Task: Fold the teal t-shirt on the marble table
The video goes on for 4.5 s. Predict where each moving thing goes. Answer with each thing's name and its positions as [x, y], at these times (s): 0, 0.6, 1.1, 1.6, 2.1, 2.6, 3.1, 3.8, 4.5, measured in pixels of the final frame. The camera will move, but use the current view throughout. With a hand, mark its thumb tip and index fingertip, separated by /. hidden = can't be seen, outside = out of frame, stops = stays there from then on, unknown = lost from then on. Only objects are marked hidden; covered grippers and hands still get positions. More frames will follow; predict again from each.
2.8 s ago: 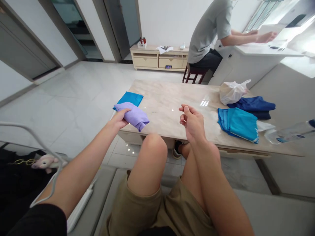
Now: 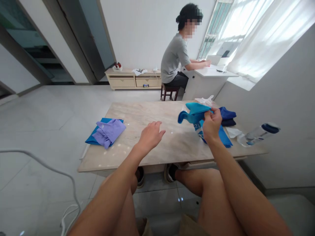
teal t-shirt with white lettering: [197, 115] [151, 140] [149, 141] [147, 148] [161, 139] [159, 135] [158, 151] [158, 145] [154, 138]
left hand: [164, 131]/[163, 124] [157, 128]/[156, 131] [149, 119]/[150, 125] [157, 129]/[157, 130] [153, 149]/[152, 149] [147, 132]/[146, 127] [136, 140]/[137, 140] [135, 145]/[136, 144] [155, 129]/[155, 127]
right hand: [206, 107]/[206, 109] [171, 109]/[173, 113] [169, 110]/[170, 116] [160, 132]/[157, 133] [184, 113]/[185, 112] [198, 112]/[198, 109] [184, 133]/[182, 133] [183, 150]/[182, 151] [162, 122]/[161, 126]

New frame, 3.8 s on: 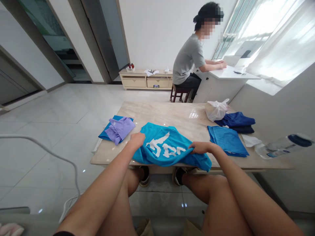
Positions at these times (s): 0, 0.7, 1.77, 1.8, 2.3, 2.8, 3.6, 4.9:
teal t-shirt with white lettering: [166, 146] [163, 138] [167, 142] [167, 140] [171, 115] [185, 156] [205, 155] [167, 64]
left hand: [144, 144]/[144, 142] [164, 130]/[165, 128] [151, 144]/[146, 140] [150, 139]/[145, 137] [87, 74]/[86, 67] [110, 132]/[106, 128] [190, 178]/[177, 164] outside
right hand: [192, 154]/[191, 154] [172, 123]/[171, 128] unknown

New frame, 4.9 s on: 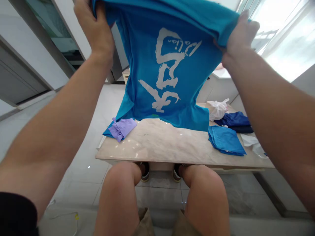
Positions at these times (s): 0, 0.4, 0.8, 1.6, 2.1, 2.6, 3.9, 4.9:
teal t-shirt with white lettering: [165, 66] [164, 124] [163, 131] [164, 136] [165, 116] [166, 125] [169, 136] [169, 134]
left hand: outside [136, 137]/[139, 136] [137, 147]/[140, 146] [152, 142]/[151, 134] [157, 114]/[156, 110] [153, 129]/[152, 123] [160, 142]/[159, 139] [163, 146]/[161, 144]
right hand: [251, 7]/[242, 17] [190, 129]/[190, 135] [192, 144]/[193, 151] [175, 141]/[177, 135] [174, 115]/[178, 111] [177, 130]/[179, 124] [183, 144]/[183, 140] [172, 142]/[174, 137]

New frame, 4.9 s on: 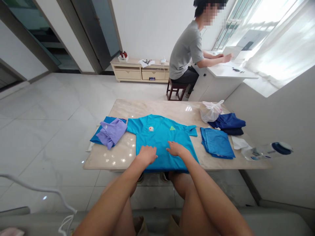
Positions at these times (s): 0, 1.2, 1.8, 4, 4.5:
teal t-shirt with white lettering: [162, 141] [161, 140] [163, 137] [161, 149] [160, 147]
left hand: [157, 156]/[154, 152] [154, 156]/[153, 154] [159, 156]/[158, 153] [153, 157]/[150, 157] [169, 162]/[165, 160]
right hand: [166, 149]/[168, 142] [160, 149]/[163, 149] [160, 146]/[161, 145] [173, 146]/[174, 146] [175, 143]/[177, 137]

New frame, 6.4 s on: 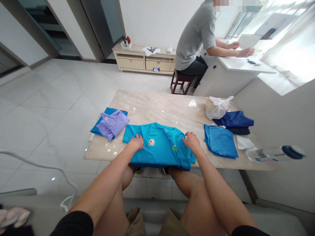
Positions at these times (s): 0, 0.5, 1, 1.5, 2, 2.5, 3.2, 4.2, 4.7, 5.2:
left hand: [144, 148]/[141, 137] [141, 148]/[138, 136] [138, 149]/[135, 138] [148, 148]/[150, 137] [148, 152]/[151, 141] [148, 151]/[151, 141] [149, 152]/[151, 142] [150, 153]/[145, 135] [153, 136]/[148, 119] [151, 131]/[145, 120]
right hand: [183, 139]/[186, 136] [195, 137]/[196, 136] [177, 142]/[178, 134] [195, 145]/[199, 146] [189, 148]/[194, 150] [200, 140]/[206, 141] [216, 140]/[218, 139] [174, 144]/[180, 136] [175, 130]/[180, 123] [174, 129]/[179, 123]

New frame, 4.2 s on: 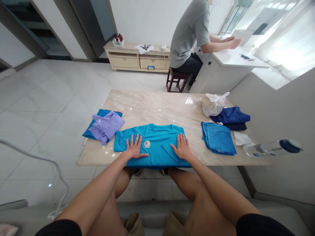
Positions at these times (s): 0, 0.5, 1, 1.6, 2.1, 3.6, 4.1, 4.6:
teal t-shirt with white lettering: [158, 146] [160, 141] [158, 142] [158, 140] [162, 138] [162, 138] [162, 143] [162, 145]
left hand: [148, 154]/[142, 135] [150, 136]/[145, 119] [148, 131]/[142, 120] [135, 122]/[131, 119] [148, 130]/[149, 123] [151, 146]/[151, 135] [145, 149]/[146, 148] [145, 129]/[142, 127]
right hand: [172, 144]/[178, 135] [172, 129]/[177, 121] [172, 127]/[176, 122] [164, 144]/[165, 136] [165, 148]/[165, 139] [173, 141]/[174, 133] [179, 143]/[178, 144] [179, 129]/[181, 128]

